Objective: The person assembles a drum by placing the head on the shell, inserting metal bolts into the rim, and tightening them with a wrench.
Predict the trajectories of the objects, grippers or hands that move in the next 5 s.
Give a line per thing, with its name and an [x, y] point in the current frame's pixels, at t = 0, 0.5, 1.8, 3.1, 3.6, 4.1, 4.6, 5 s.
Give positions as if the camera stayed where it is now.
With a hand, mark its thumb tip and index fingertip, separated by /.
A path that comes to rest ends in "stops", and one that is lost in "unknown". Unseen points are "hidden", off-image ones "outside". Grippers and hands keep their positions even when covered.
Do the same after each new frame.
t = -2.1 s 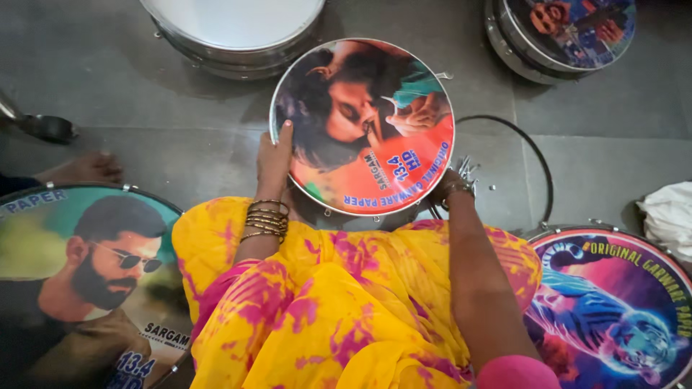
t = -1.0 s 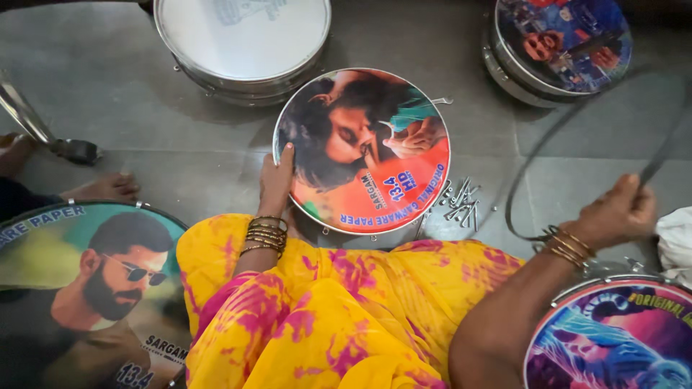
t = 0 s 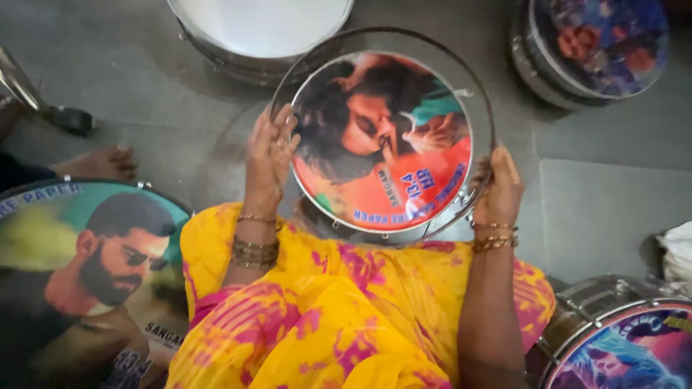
drum with orange portrait head: [381, 144] [381, 144] [377, 135] [381, 132] [380, 133] [380, 135] [383, 134] [385, 126]
left hand: [280, 125]/[274, 98] [280, 119]/[283, 108] [284, 121]/[284, 103] [288, 121]/[288, 103] [286, 117]/[289, 100] [286, 118]/[287, 102] [286, 114]/[312, 117] [285, 112]/[306, 113]
right hand: [500, 151]/[493, 143] [492, 151]/[482, 147] [479, 153]/[472, 138] [480, 160]/[472, 146] [484, 154]/[474, 141] [481, 154]/[470, 149] [481, 156]/[462, 148] [487, 146]/[457, 134]

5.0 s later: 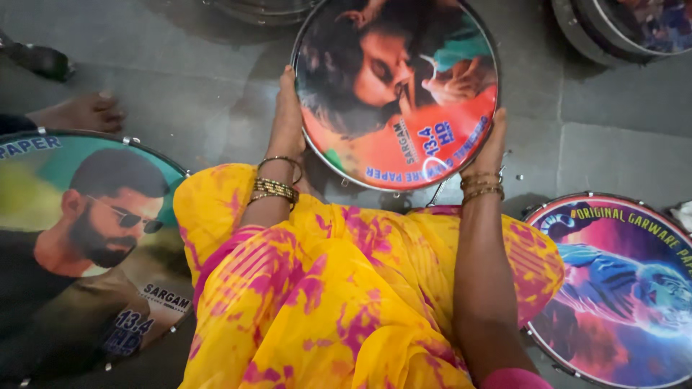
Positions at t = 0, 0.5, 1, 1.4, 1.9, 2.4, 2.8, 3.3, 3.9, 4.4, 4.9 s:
drum with orange portrait head: [396, 88] [406, 69] [402, 72] [405, 72] [398, 69] [395, 66] [394, 66] [397, 66] [400, 66] [400, 69] [404, 70]
black metal drum hoop: [396, 86] [407, 67] [402, 70] [405, 71] [398, 67] [394, 64] [393, 64] [397, 64] [399, 64] [399, 67] [404, 68]
long silver bolt: hidden hidden hidden hidden [499, 151] [420, 182] [409, 166] [398, 167] [388, 164] hidden hidden
left hand: [285, 70]/[307, 71] [301, 71]/[317, 73] [301, 77]/[322, 80] [297, 73]/[313, 77] [301, 77]/[312, 82] [301, 76]/[312, 90] [305, 76]/[312, 91] [306, 75]/[313, 90] [307, 73]/[314, 89] [310, 78]/[317, 91] [313, 98]/[317, 101]
right hand: [504, 110]/[472, 96] [520, 72]/[490, 66] [492, 139]/[494, 141] [477, 136]/[480, 139] [513, 133]/[514, 136] [409, 187]/[414, 180] [393, 165]/[413, 158] [385, 168]/[404, 165] [375, 167]/[393, 161] [457, 139]/[464, 135] [492, 150]/[494, 149]

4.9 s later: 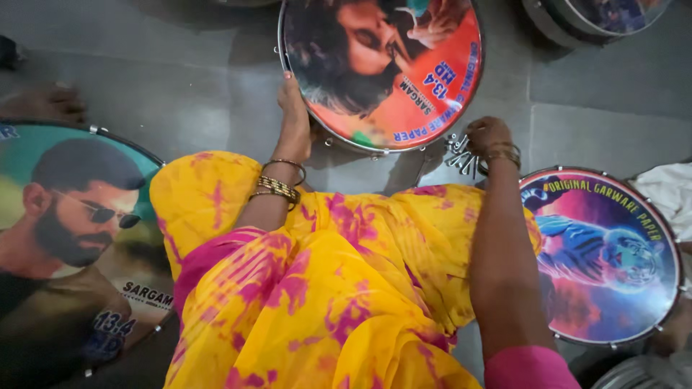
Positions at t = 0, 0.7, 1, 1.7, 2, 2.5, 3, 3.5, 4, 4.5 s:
drum with orange portrait head: [381, 49] [387, 44] [388, 53] [392, 42] [398, 46] [399, 47] [406, 50] stops
black metal drum hoop: [381, 46] [387, 41] [388, 50] [393, 40] [398, 44] [400, 45] [407, 48] stops
left hand: [286, 81]/[291, 83] [302, 86]/[301, 88] [311, 89]/[273, 71] [416, 148]/[410, 141] [413, 153]/[411, 140] [413, 153]/[410, 143] [414, 154]/[413, 143] [415, 155]/[412, 143] [413, 154]/[411, 145] [408, 152]/[407, 144]
right hand: [470, 129]/[471, 128] [451, 136]/[460, 133] [477, 133]/[482, 131] [385, 161]/[384, 157] [383, 160]/[376, 148] [385, 156]/[382, 148] [380, 158]/[376, 143] [387, 149]/[379, 140] [380, 154]/[377, 147] [388, 147]/[376, 147]

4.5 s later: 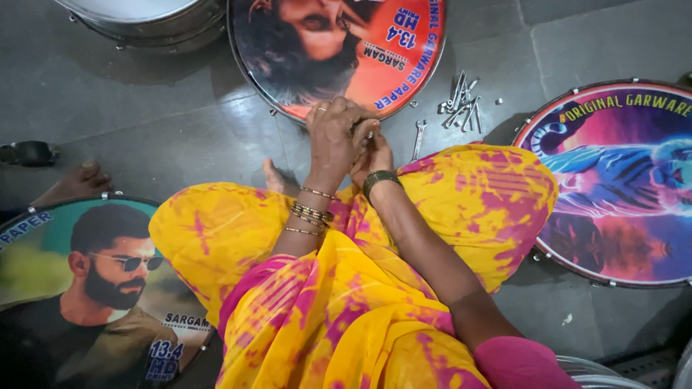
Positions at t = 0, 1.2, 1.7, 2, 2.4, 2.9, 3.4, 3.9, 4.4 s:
right hand: [378, 123]/[365, 127] [375, 127]/[364, 134] [371, 133]/[367, 134] [372, 132]/[366, 135] [370, 129]/[366, 135] [375, 131]/[364, 136] [369, 135]/[363, 135] stops

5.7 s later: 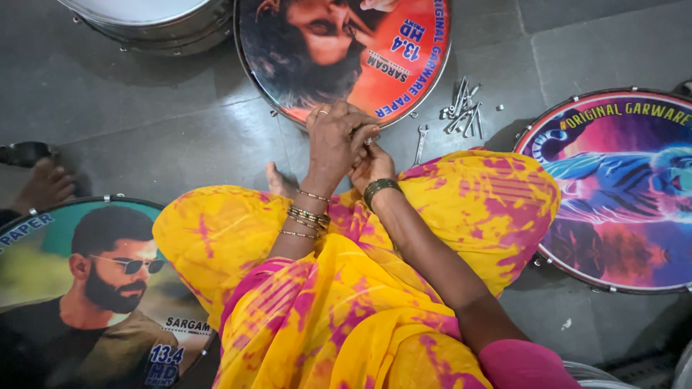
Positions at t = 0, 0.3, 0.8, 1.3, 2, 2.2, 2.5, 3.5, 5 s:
right hand: [374, 137]/[367, 141] [379, 133]/[368, 143] [374, 138]/[364, 140] [377, 129]/[365, 145] [373, 129]/[364, 143] [373, 140]/[363, 141] [376, 141]/[366, 143] [374, 137]/[363, 143] [403, 137]/[400, 144]

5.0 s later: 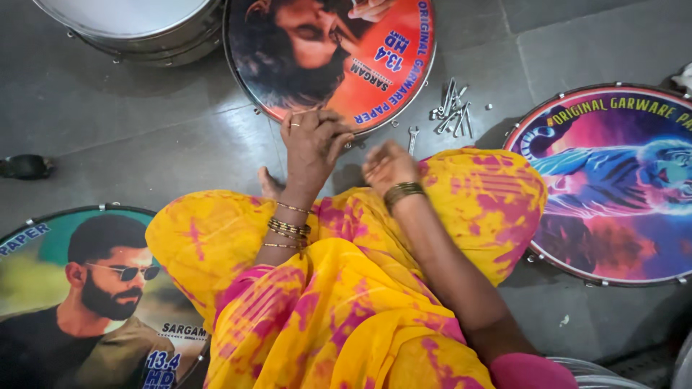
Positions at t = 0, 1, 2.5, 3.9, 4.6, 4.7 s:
drum with orange portrait head: [330, 35] [329, 35] [339, 31] [331, 52] [326, 47] [324, 46]
black metal drum hoop: [330, 32] [329, 33] [340, 27] [332, 50] [326, 44] [324, 44]
left hand: [349, 138]/[346, 131] [349, 135]/[348, 125] [418, 157]/[416, 147] [283, 154]/[293, 146] [310, 152]/[326, 147] [322, 153]/[325, 148]
right hand: [388, 139]/[386, 146] [357, 144]/[348, 151] [580, 26]/[588, 17] [467, 100]/[462, 102] [458, 68]/[463, 47] [457, 60]/[458, 49]

